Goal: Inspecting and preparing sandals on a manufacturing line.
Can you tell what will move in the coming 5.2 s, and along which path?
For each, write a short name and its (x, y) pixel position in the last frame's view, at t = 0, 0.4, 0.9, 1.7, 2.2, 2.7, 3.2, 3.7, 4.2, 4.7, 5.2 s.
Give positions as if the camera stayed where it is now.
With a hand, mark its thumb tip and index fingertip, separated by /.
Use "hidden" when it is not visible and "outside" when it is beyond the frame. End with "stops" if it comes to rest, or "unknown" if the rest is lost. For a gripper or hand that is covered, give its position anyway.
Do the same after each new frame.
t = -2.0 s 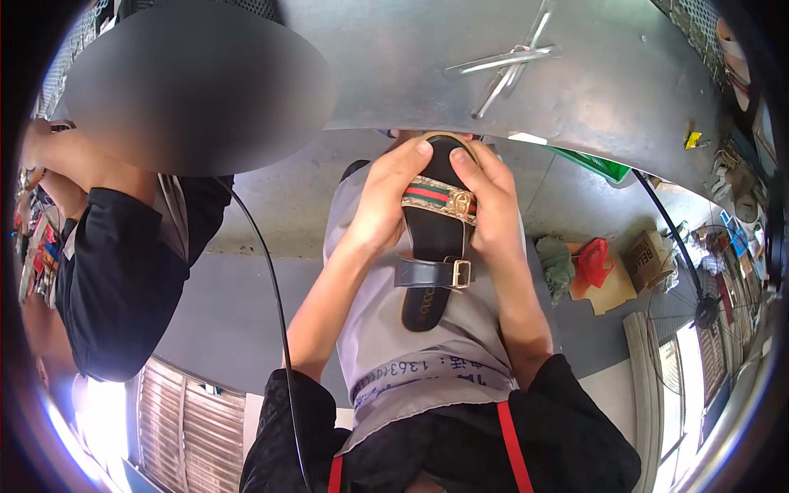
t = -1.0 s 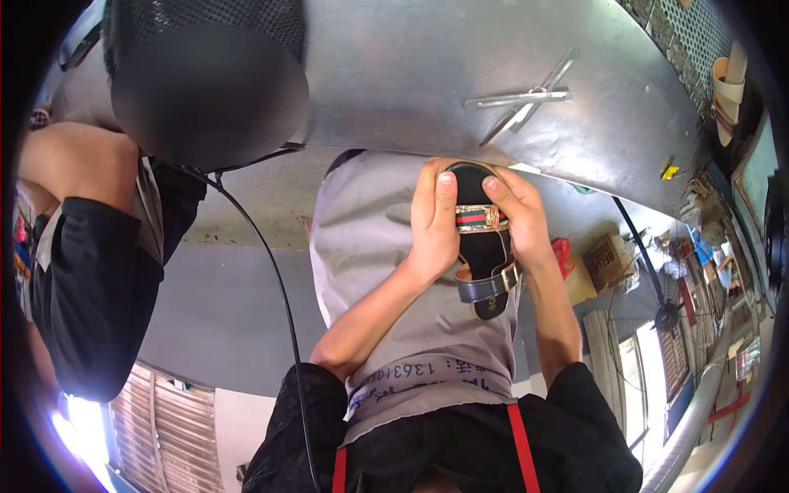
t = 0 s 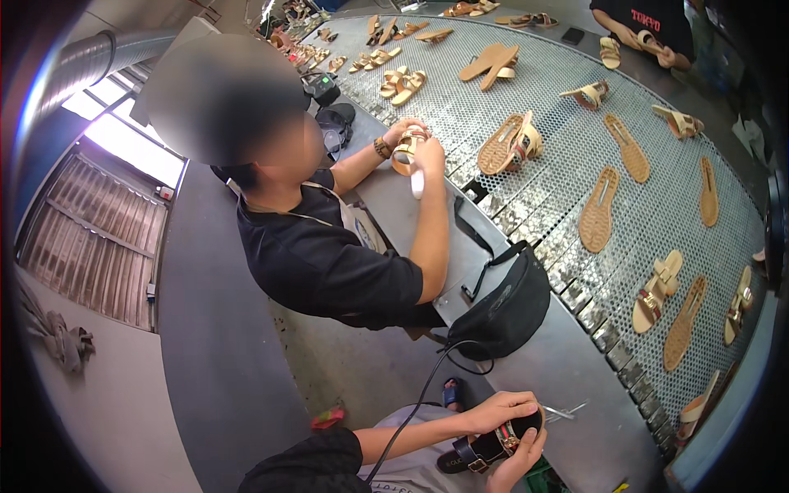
black sandal with striped strap: (496, 444) (537, 419) (516, 443) (541, 430) (516, 452) (492, 469) (490, 465) (490, 462) (490, 462) (485, 467) (484, 461)
left hand: (535, 407)/(537, 415) (529, 360)/(538, 367) (507, 385)/(506, 396) (544, 338)/(587, 367) (536, 417)/(545, 423) (520, 441)/(526, 441) (521, 442)/(525, 446) (519, 441)/(518, 446) (524, 436)/(524, 443) (512, 444)/(517, 446) (511, 437)/(516, 441)
right hand: (535, 430)/(529, 419) (525, 461)/(540, 435) (511, 482)/(523, 456) (498, 484)/(516, 462) outside/(491, 476) (523, 451)/(519, 444) (522, 454)/(520, 448) (523, 448)/(519, 445) (528, 445)/(523, 440) (518, 455)/(514, 446) (518, 450)/(511, 440)

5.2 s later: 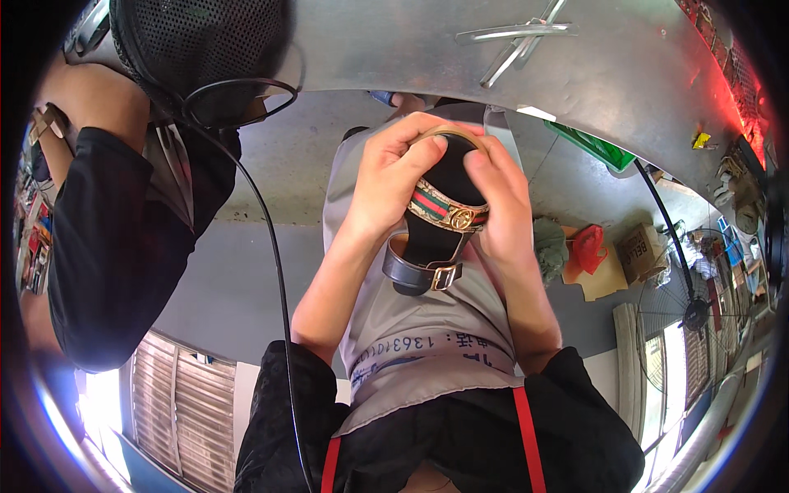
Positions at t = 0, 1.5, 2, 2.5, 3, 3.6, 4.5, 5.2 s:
black sandal with striped strap: (439, 216) (479, 187) (486, 203) (437, 213) (432, 203) (438, 223) (439, 218) (501, 154)
left hand: (441, 138)/(463, 131) (365, 204)/(350, 142) (416, 160)/(451, 133) (402, 124)/(456, 113) (348, 119)/(392, 99) (313, 150)/(328, 155) (322, 148)/(332, 153) (425, 121)/(441, 108)
right hand: (479, 153)/(451, 135) (544, 185)/(547, 159) (500, 163)/(496, 130) (494, 188)/(455, 181) (516, 272)/(474, 211) (514, 252)/(518, 209) (520, 240)/(519, 200) (543, 190)/(549, 159)

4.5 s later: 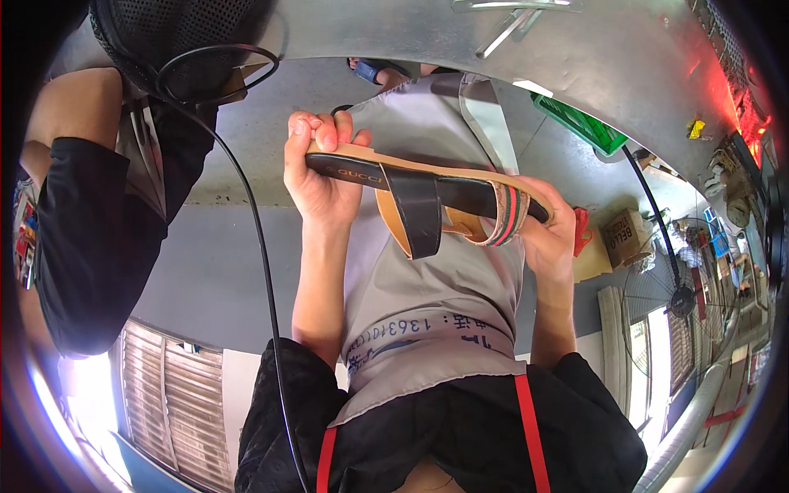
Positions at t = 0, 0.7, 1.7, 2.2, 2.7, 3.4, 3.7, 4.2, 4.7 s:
black sandal with striped strap: (427, 194) (493, 128) (444, 95) (415, 81) (372, 214) (396, 117) (356, 61) (363, 76) hidden
left hand: (302, 121)/(313, 126) (411, 94)/(429, 81) (410, 78)/(424, 77) (393, 70)/(404, 77) (412, 226)/(402, 122) (298, 19)/(345, 3) outside outside unknown
right hand: (511, 218)/(510, 177) (537, 166)/(543, 136) (503, 96)/(525, 79) (474, 91)/(491, 76) (401, 192)/(393, 158) (454, 202)/(449, 163) (422, 208)/(430, 154) (427, 204)/(425, 134) unknown

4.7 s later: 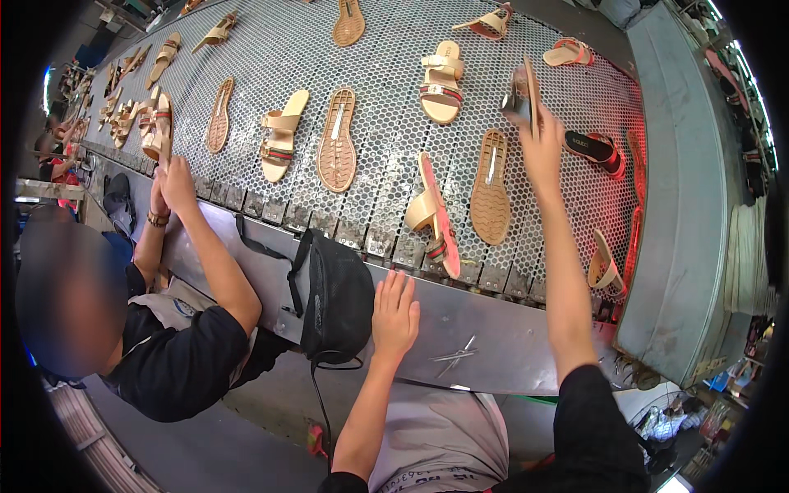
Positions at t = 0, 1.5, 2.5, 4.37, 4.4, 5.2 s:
black sandal with striped strap: (523, 96) (506, 78) hidden hidden hidden hidden
beige sandal with striped strap: (441, 83) (442, 77) (464, 426) (449, 423) stops
left hand: (415, 304)/(410, 279) (433, 308)/(430, 286) (428, 398)/(437, 385) (437, 391)/(444, 388) (435, 392)/(442, 389) (433, 387)/(436, 388)
right hand: (518, 130)/(532, 112) (436, 70)/(435, 57) (509, 437)/(512, 435) (450, 399)/(449, 409) (450, 401)/(449, 411) (452, 395)/(451, 404)

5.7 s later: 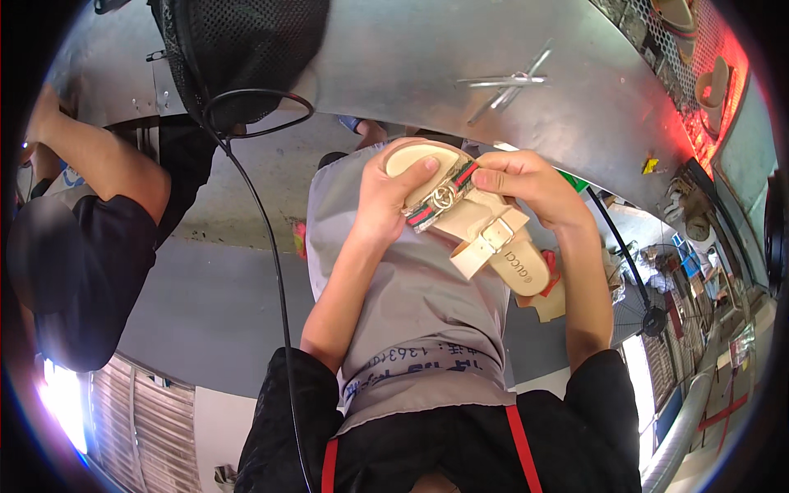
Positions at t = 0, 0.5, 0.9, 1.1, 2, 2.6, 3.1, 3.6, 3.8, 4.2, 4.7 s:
beige sandal with striped strap: (469, 214) (463, 219) (466, 211) (467, 217) (447, 225) (457, 234) (466, 216) (457, 197) (459, 209) (451, 199) (446, 181)
left hand: (433, 159)/(433, 144) (437, 161)/(442, 146) (436, 147)/(447, 143) (440, 147)/(457, 146) (431, 147)/(455, 159) (447, 170)/(453, 163) (411, 177)/(441, 153) (428, 197)/(431, 155) (437, 210)/(448, 170) (375, 189)/(386, 189) (341, 139)/(364, 161)
right hand: (476, 172)/(468, 186) (487, 188)/(471, 194) (475, 171)/(467, 178) (478, 173)/(473, 186) (468, 175)/(471, 200) (484, 206)/(475, 206) (499, 201)/(480, 188) (511, 187)/(496, 160) (497, 174)/(503, 143) (525, 182)/(526, 158) (524, 186)/(526, 166)

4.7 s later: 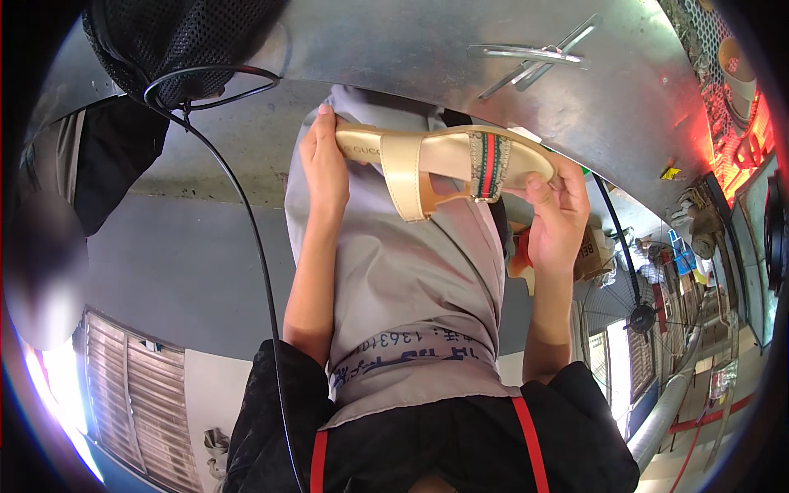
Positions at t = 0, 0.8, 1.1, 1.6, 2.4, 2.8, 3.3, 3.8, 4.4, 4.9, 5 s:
beige sandal with striped strap: (441, 160) (435, 191) (415, 204) (419, 200) (453, 203) (430, 194) (461, 211) hidden hidden hidden hidden
left hand: (323, 105)/(349, 129) (316, 119)/(364, 133) (398, 170)/(403, 122) (406, 147)/(436, 128) (439, 156)/(468, 156) (394, 153)/(432, 152) (361, 208)/(392, 157) outside unknown
right hand: (533, 177)/(537, 152) (506, 223)/(522, 206) (457, 301)/(446, 233) (479, 286)/(443, 221) (467, 172)/(449, 152) (445, 166)/(430, 145) (577, 231)/(593, 183) unknown

